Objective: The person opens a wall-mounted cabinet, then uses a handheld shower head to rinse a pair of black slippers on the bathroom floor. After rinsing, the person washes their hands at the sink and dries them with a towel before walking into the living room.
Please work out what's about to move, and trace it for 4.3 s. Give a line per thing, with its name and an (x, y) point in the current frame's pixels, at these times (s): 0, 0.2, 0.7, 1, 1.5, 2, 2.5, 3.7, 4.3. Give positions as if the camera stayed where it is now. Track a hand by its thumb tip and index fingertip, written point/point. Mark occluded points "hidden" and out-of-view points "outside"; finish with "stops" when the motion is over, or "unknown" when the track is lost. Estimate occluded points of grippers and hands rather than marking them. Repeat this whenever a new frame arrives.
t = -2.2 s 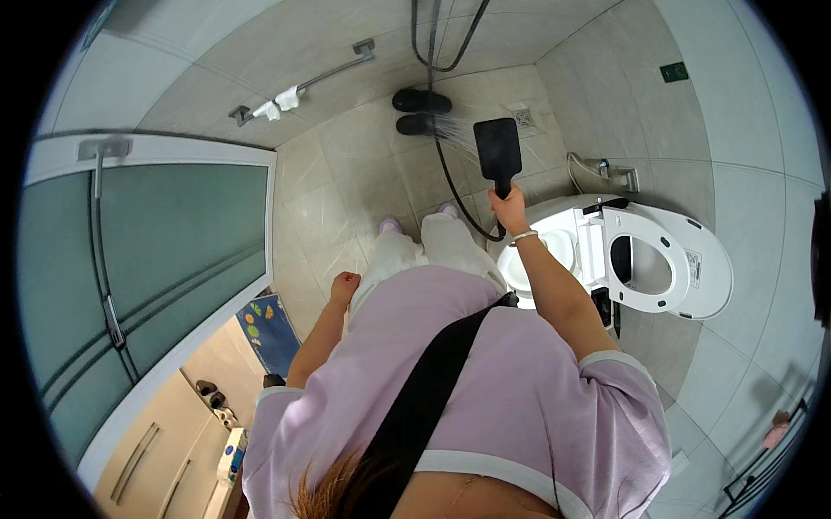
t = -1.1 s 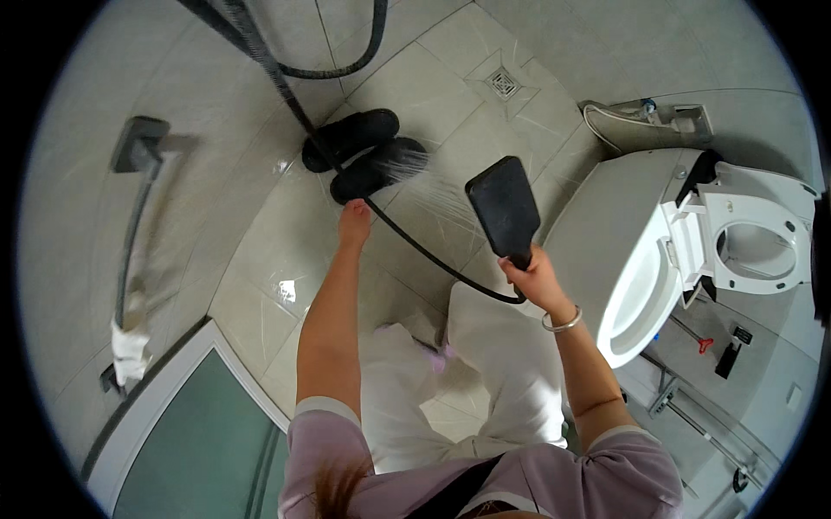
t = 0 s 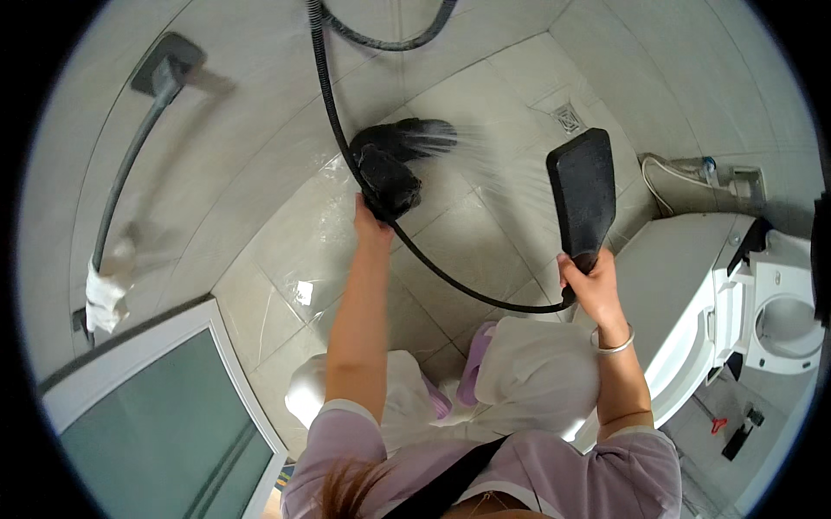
black handheld shower head: (582, 192) (573, 182) (571, 170) (597, 183) (597, 196) (536, 198) (586, 222) (574, 209) (576, 212)
black clog slipper: (387, 183) (363, 196) (323, 213) (273, 220) (268, 231) stops
black clog slipper: (409, 139) (409, 139) (409, 139) (409, 139) (409, 139) (409, 139) (400, 142) (390, 179) (400, 171)
left hand: (364, 193)/(376, 185) (344, 203)/(358, 192) (304, 239)/(316, 224) (271, 243)/(272, 225) (261, 253)/(264, 235) (279, 258)/(290, 252) (382, 159)/(382, 142) (370, 182)/(375, 182) (365, 183)/(380, 180)
right hand: (559, 263)/(566, 260) (556, 252)/(561, 246) (540, 233)/(544, 244) (558, 233)/(562, 247) (557, 246)/(559, 259) (535, 263)/(539, 258) (561, 280)/(566, 280) (554, 276)/(556, 274) (562, 274)/(565, 277)

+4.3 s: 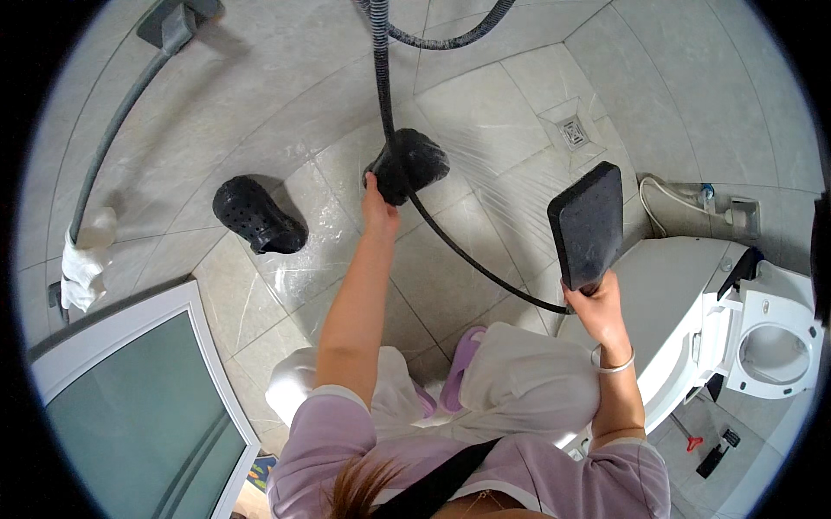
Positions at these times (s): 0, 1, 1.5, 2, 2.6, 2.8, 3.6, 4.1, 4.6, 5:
black handheld shower head: (587, 226) (482, 250) (483, 251) (406, 261) (313, 308) (322, 289) (287, 321) (318, 304) (317, 316) (320, 282)
black clog slipper: (408, 165) (289, 189) (287, 180) (293, 185) stops
left hand: (368, 173)/(383, 172) (287, 211)/(294, 192) (280, 205)/(303, 191) (401, 280)/(400, 264) (446, 333)/(441, 308) (446, 322)/(442, 299) (456, 346)/(452, 322) (455, 334)/(457, 312) (458, 339)/(460, 320) (454, 338)/(450, 316)
right hand: (567, 285)/(571, 289) (508, 293)/(510, 278) (504, 298)/(509, 287) (447, 305)/(447, 278) (372, 325)/(366, 302) (378, 313)/(374, 288) (342, 337)/(338, 316) (376, 320)/(374, 298) (374, 329)/(370, 306) (378, 304)/(377, 280)

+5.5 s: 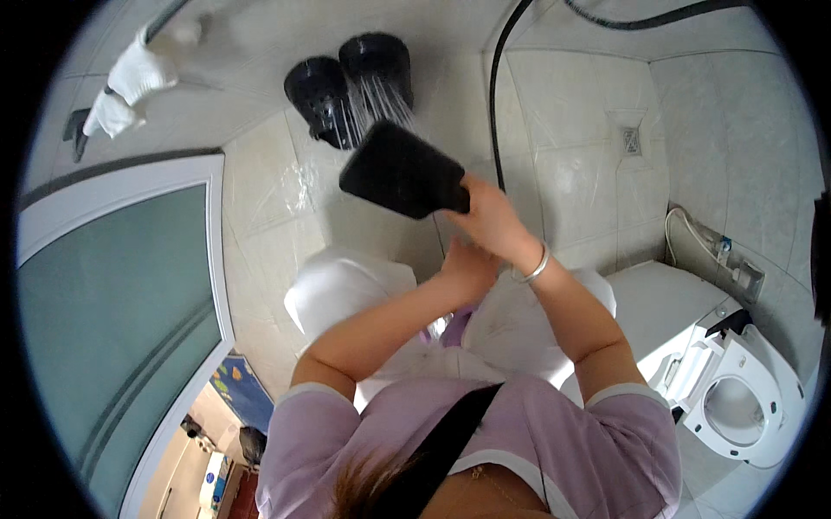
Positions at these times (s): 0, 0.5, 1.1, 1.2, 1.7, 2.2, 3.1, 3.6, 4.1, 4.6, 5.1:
black handheld shower head: (403, 173) (541, 169) hidden hidden hidden hidden hidden hidden hidden hidden hidden
left hand: (489, 270)/(492, 250) (480, 384)/(473, 354) unknown
right hand: (452, 211)/(458, 185) (597, 287)/(619, 232) unknown

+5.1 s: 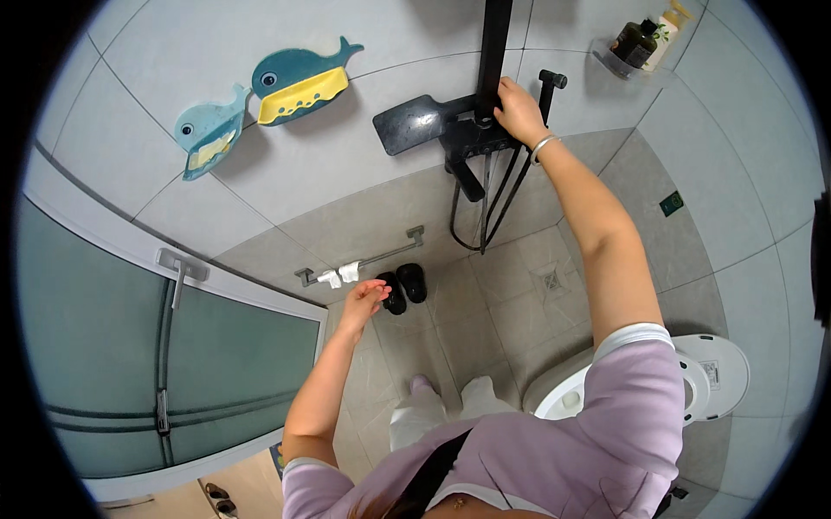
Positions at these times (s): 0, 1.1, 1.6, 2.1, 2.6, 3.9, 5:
left hand: (379, 288)/(385, 285) (384, 453)/(381, 453) (380, 484)/(377, 484) outside outside outside outside
right hand: (500, 106)/(499, 88) (549, 389)/(548, 389) (533, 403)/(531, 402) (441, 447)/(440, 447) (398, 453)/(399, 453) (280, 479)/(283, 479) (228, 484)/(230, 483)

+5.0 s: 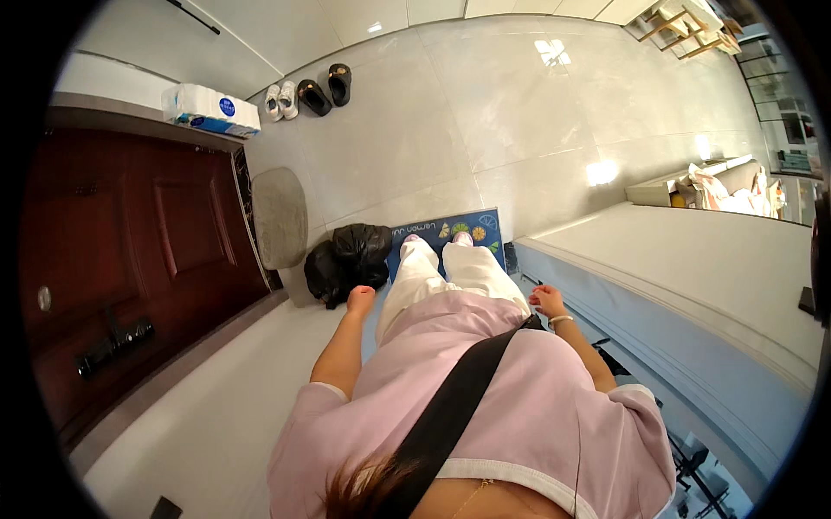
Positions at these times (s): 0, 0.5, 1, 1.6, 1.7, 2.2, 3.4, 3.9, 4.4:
left hand: (373, 288)/(372, 289) (366, 264)/(365, 266) (389, 259)/(388, 260) (363, 258)/(365, 260) (369, 253)/(369, 255) (405, 259)/(403, 259) (351, 253)/(351, 253) (369, 241)/(368, 242) (433, 187)/(430, 187)
right hand: (535, 290)/(532, 290) (531, 265)/(529, 265) (551, 229)/(548, 229) (537, 285)/(534, 284) (540, 285)/(537, 284) (556, 255)/(552, 256) (497, 314)/(495, 313) (504, 325)/(502, 323) (543, 292)/(540, 290)

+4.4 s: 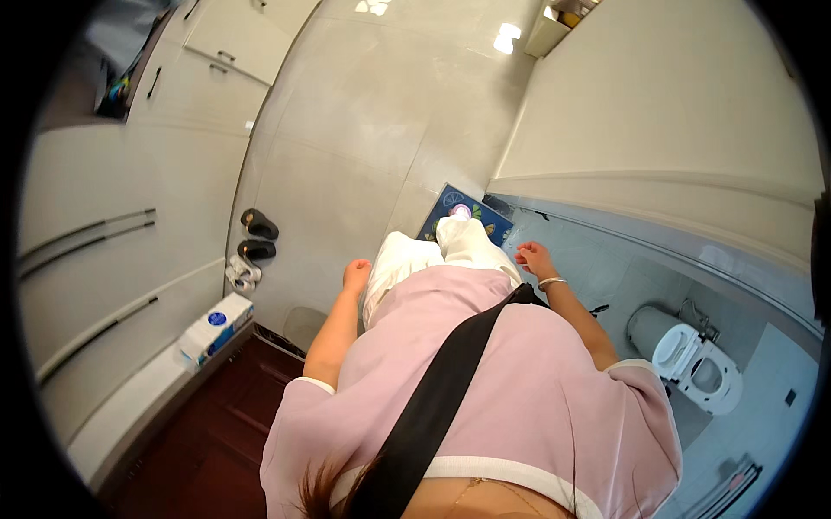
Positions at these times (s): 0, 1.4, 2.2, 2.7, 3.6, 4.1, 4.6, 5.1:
left hand: (367, 264)/(367, 264) (323, 165)/(321, 168) (406, 191)/(402, 188) (433, 182)/(430, 180) (413, 176)/(411, 173) (484, 213)/(481, 212) (571, 257)/(567, 252) (604, 375)/(601, 373)
right hand: (521, 250)/(518, 249) (447, 271)/(445, 269) (499, 328)/(497, 325) (516, 311)/(514, 309) (501, 319)/(497, 321) (491, 350)/(488, 348) (529, 398)/(530, 394) (542, 435)/(545, 430)

